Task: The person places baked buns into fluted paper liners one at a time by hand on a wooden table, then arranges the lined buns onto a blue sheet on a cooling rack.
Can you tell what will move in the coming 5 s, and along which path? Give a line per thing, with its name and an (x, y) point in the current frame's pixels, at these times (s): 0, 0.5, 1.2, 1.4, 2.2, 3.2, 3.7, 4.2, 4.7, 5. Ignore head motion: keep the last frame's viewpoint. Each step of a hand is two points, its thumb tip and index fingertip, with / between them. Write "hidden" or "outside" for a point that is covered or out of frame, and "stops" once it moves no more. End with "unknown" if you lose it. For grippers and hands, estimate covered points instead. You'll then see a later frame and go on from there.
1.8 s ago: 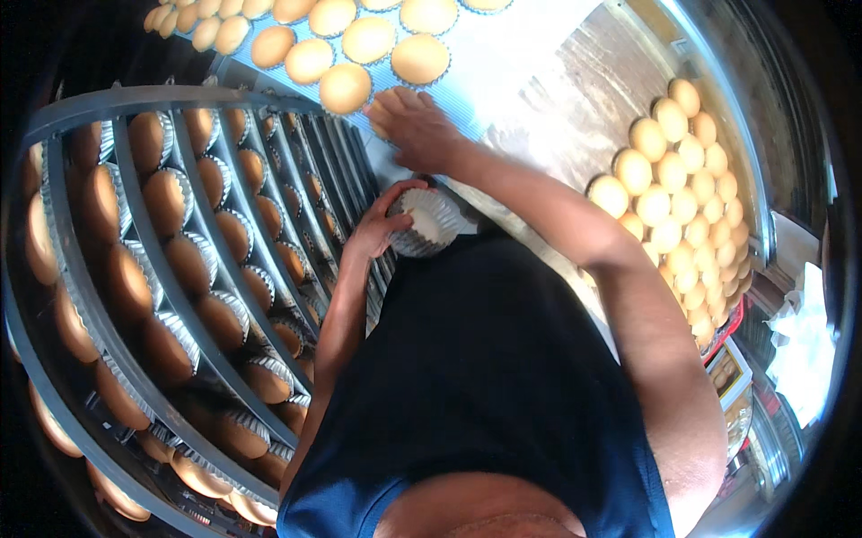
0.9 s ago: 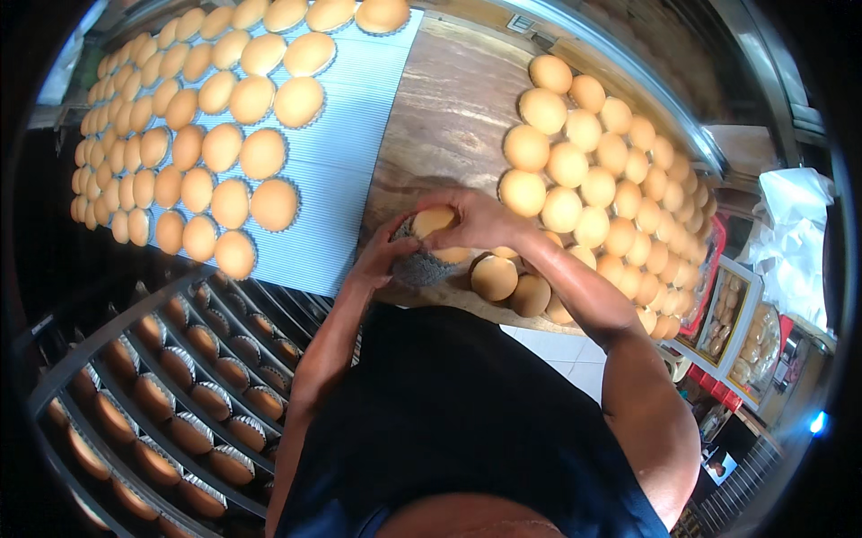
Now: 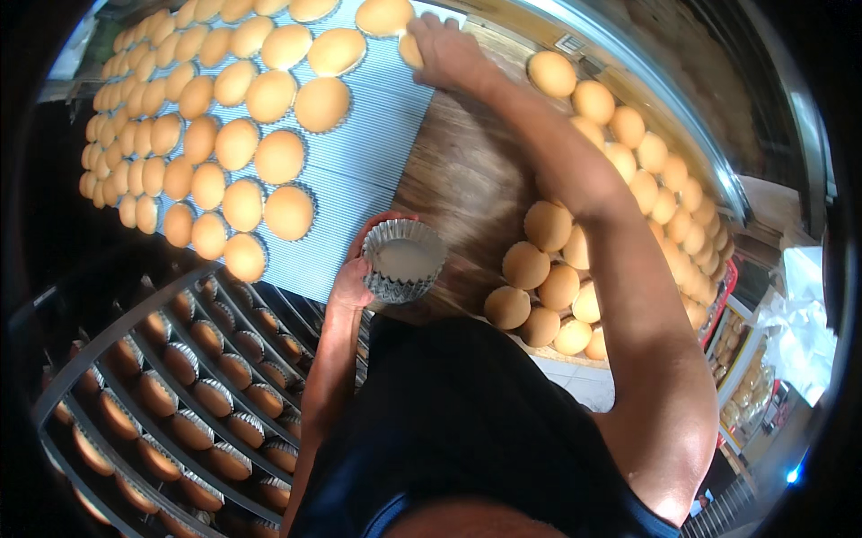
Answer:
stack of fluted metal tins: (403, 260) (446, 259) (428, 262) (413, 277) (395, 352) (482, 445) (580, 465) (573, 481) (549, 484) (538, 477)
round golden bun: (415, 50) (458, 227) hidden hidden (542, 114) stops
round golden bun: (384, 13) (384, 13) (420, 65) (414, 84) (478, 207) stops
left hand: (369, 264)/(399, 213) (437, 234)/(453, 208) (409, 280)/(423, 212) (397, 297)/(412, 225) (416, 390)/(396, 323) (453, 472)/(502, 472) (543, 482)/(604, 465) (541, 498)/(597, 499) (515, 502)/(569, 520) (509, 495)/(546, 515)
right hand: (420, 69)/(415, 27) (450, 262)/(443, 203) (432, 65)/(422, 21) (418, 94)/(409, 50) (465, 305)/(461, 235) (483, 428)/(538, 387) (562, 461)/(620, 447) (567, 468)/(622, 462) (550, 475)/(578, 448) (521, 473)/(540, 450)

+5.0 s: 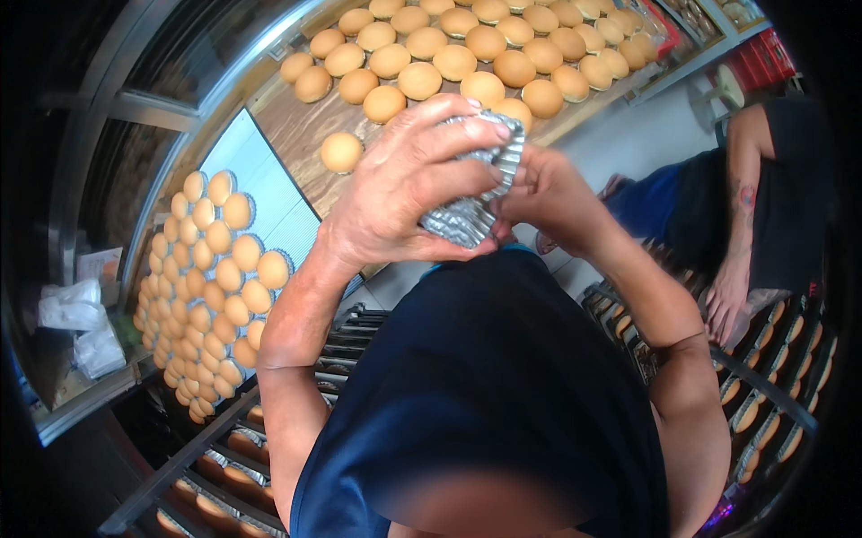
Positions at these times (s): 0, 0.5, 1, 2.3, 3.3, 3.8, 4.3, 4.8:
stack of fluted metal tins: (474, 178) (471, 157) (529, 80) (628, 27) (716, 63) (728, 53) (705, 59) (615, 59)
left hand: (489, 230)/(495, 177) (478, 210)/(495, 156) (544, 130)/(565, 60) (639, 54)/(657, 13) (721, 92)/(737, 54) (735, 71)/(713, 25) (718, 70)/(696, 40) (629, 54)/(588, 27)
right hand: (489, 205)/(473, 169) (482, 178)/(472, 153) (536, 100)/(517, 85) (621, 47)/(605, 35) (718, 77)/(713, 67) (712, 108)/(710, 103) (731, 83)/(720, 67) (639, 62)/(617, 46)

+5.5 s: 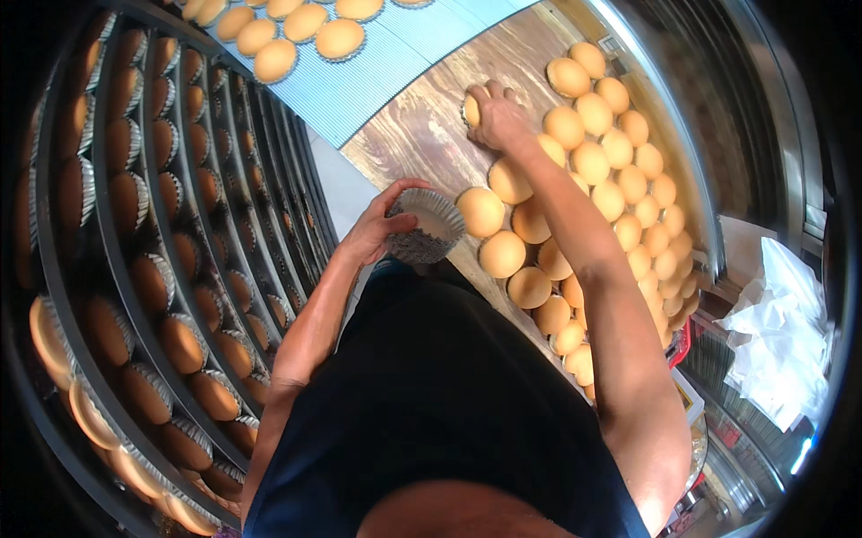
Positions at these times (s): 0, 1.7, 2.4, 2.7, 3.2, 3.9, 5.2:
stack of fluted metal tins: (423, 225) (412, 148) (456, 162) (479, 176) (498, 189) (508, 184) (508, 183)
round golden bun: (475, 110) (527, 93) stops
left hand: (421, 222)/(428, 186) (382, 96)/(432, 104) (448, 198)/(471, 106) (472, 226)/(504, 119) (495, 247)/(535, 133) (513, 244)/(548, 128) (508, 245)/(550, 124)
right hand: (474, 133)/(475, 88) (426, 193)/(390, 85) (487, 131)/(485, 106) (505, 138)/(514, 128) (525, 150)/(537, 141) (539, 149)/(550, 138) (543, 151)/(559, 142)

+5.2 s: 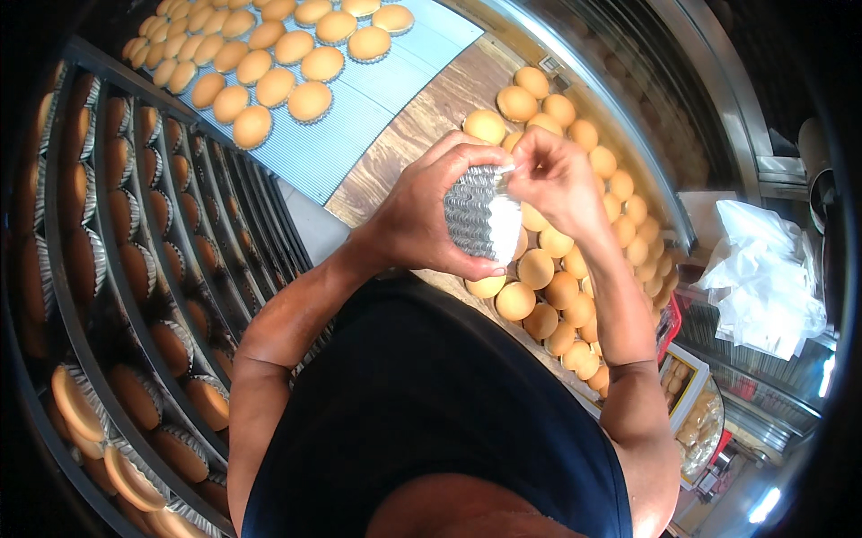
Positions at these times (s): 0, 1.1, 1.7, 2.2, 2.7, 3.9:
stack of fluted metal tins: (482, 215) (474, 205) (477, 203) (481, 208) (480, 208) (469, 202)
left hand: (492, 264)/(508, 164) (485, 249)/(496, 157) (489, 248)/(502, 157) (492, 249)/(507, 156) (492, 251)/(511, 160) (479, 247)/(499, 158)
right hand: (505, 183)/(517, 173) (493, 179)/(502, 167) (501, 180)/(509, 168) (504, 183)/(509, 167) (505, 189)/(512, 167) (488, 194)/(497, 172)

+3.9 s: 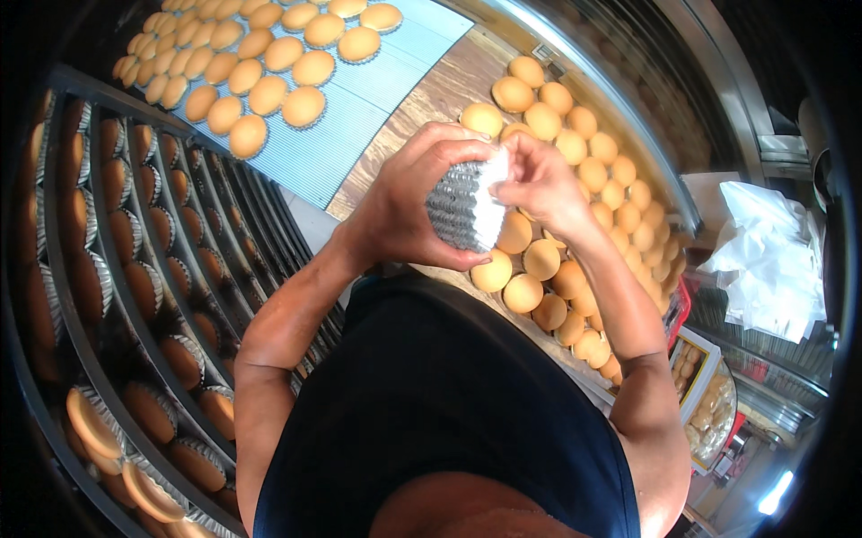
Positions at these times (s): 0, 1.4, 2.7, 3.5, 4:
stack of fluted metal tins: (467, 200) (456, 201) (446, 183) stops
left hand: (480, 245)/(493, 155) (464, 240)/(489, 153) (468, 232)/(449, 123) (469, 234)/(460, 122) (463, 242)/(458, 129)
right hand: (487, 190)/(494, 167) (475, 195)/(474, 164) (456, 144)/(458, 113) (473, 163)/(477, 135) (467, 161)/(476, 135)

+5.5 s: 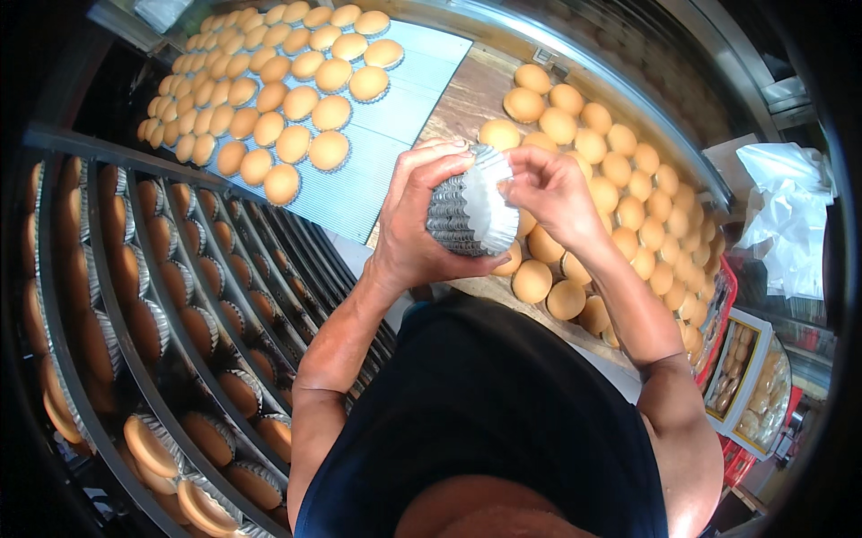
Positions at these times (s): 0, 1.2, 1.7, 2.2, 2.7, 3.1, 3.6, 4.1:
stack of fluted metal tins: (473, 203) (477, 207) (425, 203) (299, 317) (328, 314) (392, 299) (411, 294) (429, 292)
left hand: (494, 243)/(468, 157) (498, 251)/(477, 156) (453, 249)/(397, 154) (298, 356)/(264, 282) (304, 347)/(306, 269) (343, 302)/(382, 239) (357, 270)/(408, 248) (378, 260)/(431, 248)
right hand: (498, 192)/(494, 168) (495, 179)/(504, 169) (457, 166)/(456, 151) (360, 249)/(356, 251) (308, 260)/(300, 254) (361, 268)/(356, 251) (391, 258)/(386, 243) (411, 251)/(412, 235)

